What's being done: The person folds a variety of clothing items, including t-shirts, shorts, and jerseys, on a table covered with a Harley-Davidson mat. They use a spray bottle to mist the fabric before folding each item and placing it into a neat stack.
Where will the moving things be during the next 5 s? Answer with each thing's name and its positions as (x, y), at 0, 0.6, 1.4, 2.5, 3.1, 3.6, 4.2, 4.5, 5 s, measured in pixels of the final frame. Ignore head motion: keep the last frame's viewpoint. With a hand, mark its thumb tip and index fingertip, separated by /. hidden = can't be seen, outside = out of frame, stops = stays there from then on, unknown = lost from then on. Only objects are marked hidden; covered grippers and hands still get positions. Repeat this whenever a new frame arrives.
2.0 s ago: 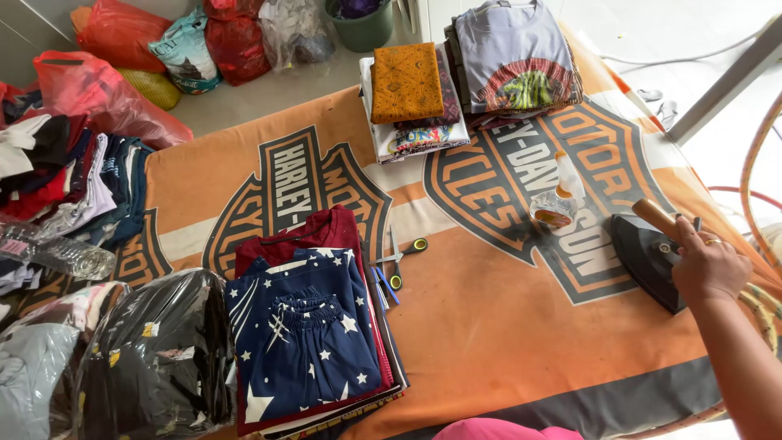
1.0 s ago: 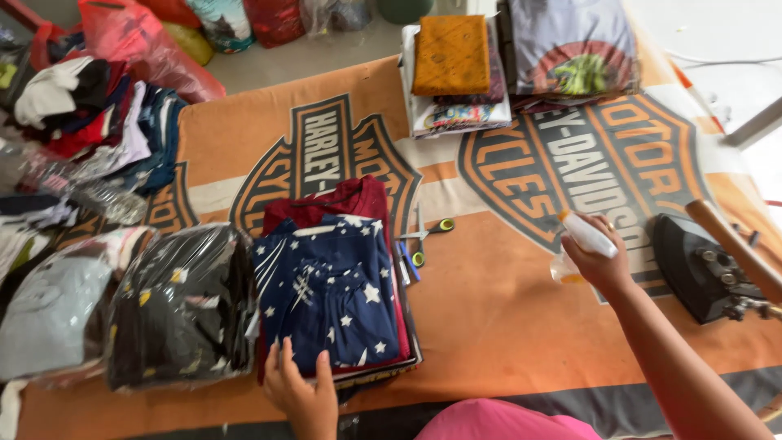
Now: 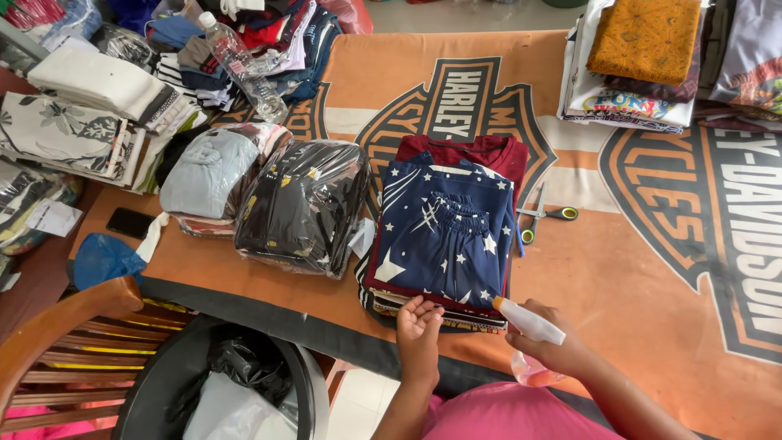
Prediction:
clear spray bottle with white trigger: (534, 345) (553, 349) (650, 377) (753, 382) (542, 345) (562, 294) (564, 324) (547, 312) (606, 299)
navy star-print outfit: (442, 232) (442, 232) (480, 233) (645, 236) stops
left hand: (434, 314)/(422, 297) (443, 305)/(433, 291) (501, 260)/(497, 248) (563, 315)/(553, 304) (409, 315)/(385, 300) (434, 308)/(441, 286) (452, 278)/(457, 264) (461, 301)/(471, 296) (415, 300)/(414, 289)
right hand: (508, 334)/(513, 333) (530, 338)/(531, 333) (638, 358)/(639, 322) (743, 355)/(739, 346) (523, 340)/(525, 336) (541, 281)/(542, 262) (542, 305)/(541, 283) (523, 301)/(528, 294) (592, 278)/(603, 265)

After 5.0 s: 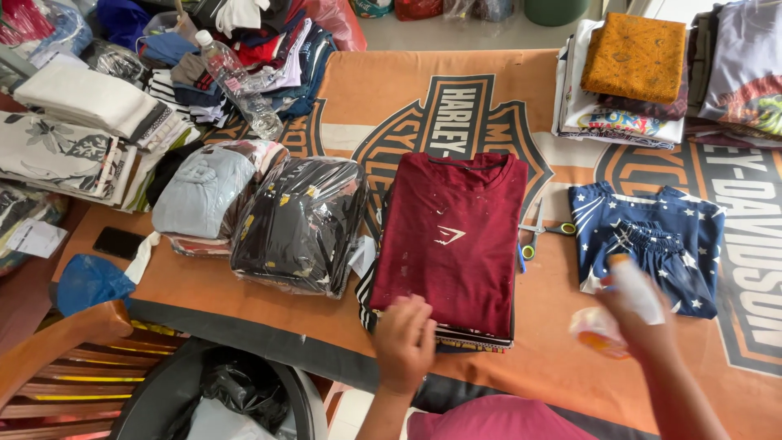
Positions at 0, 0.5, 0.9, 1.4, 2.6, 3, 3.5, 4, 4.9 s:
clear spray bottle with white trigger: (615, 312) outside outside outside outside outside outside (722, 339) (552, 336)
maroon T-shirt with white logo: (448, 241) (448, 241) (453, 238) (454, 237) (755, 203) (655, 264) (667, 266) stops
left hand: (426, 318)/(426, 307) (376, 300)/(375, 293) (380, 298)/(377, 282) (402, 274)/(393, 263) (641, 260)/(636, 204) (570, 325)/(548, 292) (559, 359)/(566, 349) (442, 322)/(443, 311) (432, 315)/(433, 316)
right hand: (601, 292)/(611, 278) outside (765, 384)/outside (504, 332)/(500, 318) outside (702, 359)/(697, 345) outside (703, 327)/(703, 306) (529, 318)/(523, 308)

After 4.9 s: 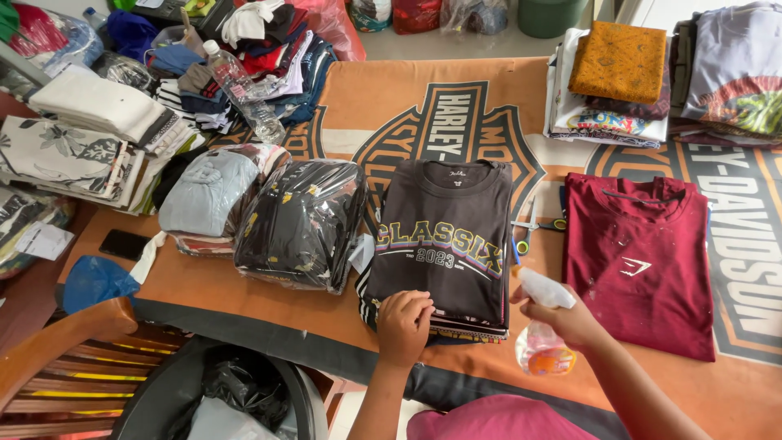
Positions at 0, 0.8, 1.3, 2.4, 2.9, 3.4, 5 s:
clear spray bottle with white trigger: (545, 324) (534, 298) (600, 350) outside stops
dark gray CLASSIX 2023 T-shirt: (442, 242) (442, 242) (442, 242) (451, 235) (548, 257) (737, 164) (646, 260)
left hand: (428, 304)/(429, 304) (441, 309)/(442, 292) (430, 304)/(436, 285) (400, 254)/(397, 248) (483, 278)/(494, 228) (615, 188)/(626, 144) (455, 310)/(450, 293)
right hand: (522, 306)/(516, 297) (512, 280)/(515, 271) (580, 335)/(585, 307) (531, 316)/(522, 325) (649, 273)/(644, 261) outside outside

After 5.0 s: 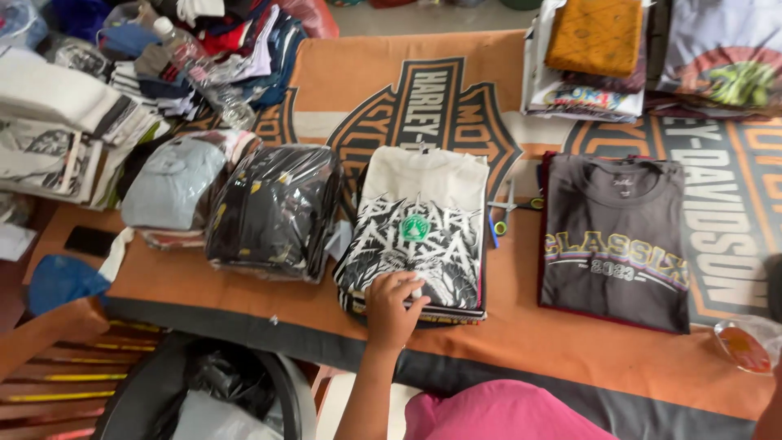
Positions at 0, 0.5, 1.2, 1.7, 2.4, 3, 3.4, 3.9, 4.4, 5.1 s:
clear spray bottle with white trigger: (749, 345) (548, 292) (512, 277) (506, 274) (615, 316) (765, 352) outside stops
white T-shirt with black graphic and green emblem: (415, 229) (415, 229) (415, 229) (415, 229) (415, 229) (415, 229) (422, 227) (423, 214) (534, 252) (630, 217)
left hand: (428, 300)/(423, 283) (420, 298)/(416, 288) (418, 294)/(416, 294) (413, 296)/(413, 300) (408, 295)/(391, 279) (360, 284)/(356, 264) (368, 279)/(363, 258) (356, 254)/(355, 253) (440, 255)/(451, 236) (578, 269)/(566, 247)
right hand: (774, 298)/(772, 313) (527, 283)/(542, 272) (494, 262)/(495, 249) (494, 263)/(493, 249) (602, 294)/(603, 281) (738, 335)/(766, 358) (515, 325)/(513, 317) (494, 264)/(491, 264) (704, 242)/(671, 250) (710, 293)/(698, 273)

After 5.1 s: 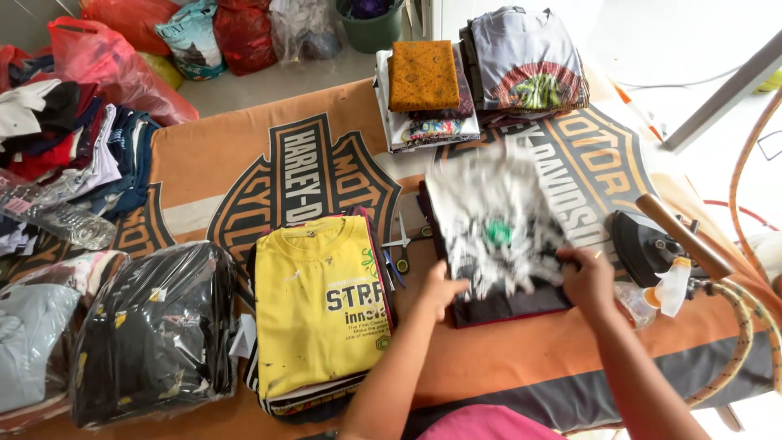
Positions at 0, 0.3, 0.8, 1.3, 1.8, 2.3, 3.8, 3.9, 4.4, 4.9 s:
clear spray bottle with white trigger: (650, 297) (650, 297) (650, 297) (650, 297) (650, 297) (650, 297) (453, 336) (453, 356) (468, 346) (591, 285)
white T-shirt with black graphic and green emblem: (496, 224) (496, 240) (497, 247) stops
left hand: (470, 284)/(457, 266) (467, 299)/(455, 287) (466, 313)/(452, 303) (493, 311)/(473, 274) (492, 280)/(460, 254) (470, 368)/(460, 334) (345, 374)/(354, 362) (354, 369)/(357, 361) (352, 363)/(351, 361) (304, 384)/(304, 362)
right hand: (573, 267)/(560, 253) (570, 288)/(559, 276) (566, 306)/(553, 291) (494, 297)/(498, 266) (492, 253)/(503, 234) (582, 327)/(598, 323) (432, 328)/(423, 318) (426, 352)/(419, 354) (446, 345)/(443, 339) (579, 278)/(594, 266)

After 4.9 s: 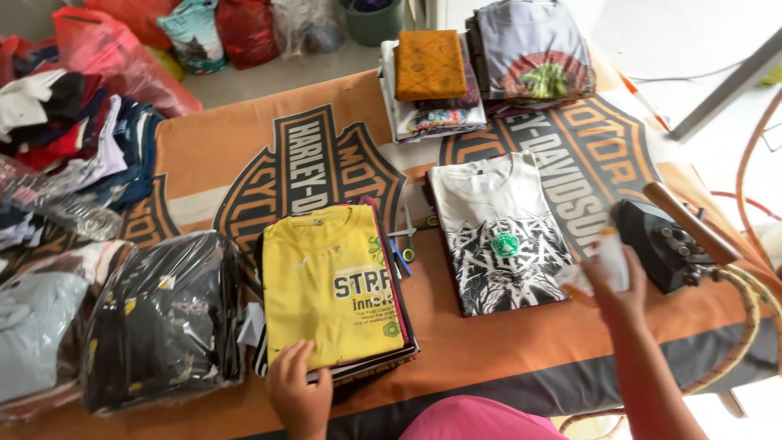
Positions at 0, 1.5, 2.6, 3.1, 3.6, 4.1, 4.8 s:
clear spray bottle with white trigger: (595, 269) (656, 297) (656, 297) (656, 297) (656, 297) (656, 297) (633, 280)
yellow printed T-shirt: (330, 287) (329, 274) (503, 232) (503, 241) stops
left hand: (311, 366)/(311, 345) (281, 331)/(281, 323) (472, 296)/(465, 290) (471, 311)/(461, 306) (472, 309)/(460, 314) (482, 339)/(481, 301) (454, 374)/(449, 351)
right hand: (584, 260)/(598, 248) (420, 298)/(417, 294) (566, 278)/(567, 271) (570, 293)/(569, 284) (583, 304)/(581, 297) (658, 292)/(676, 300) (621, 266)/(625, 257)

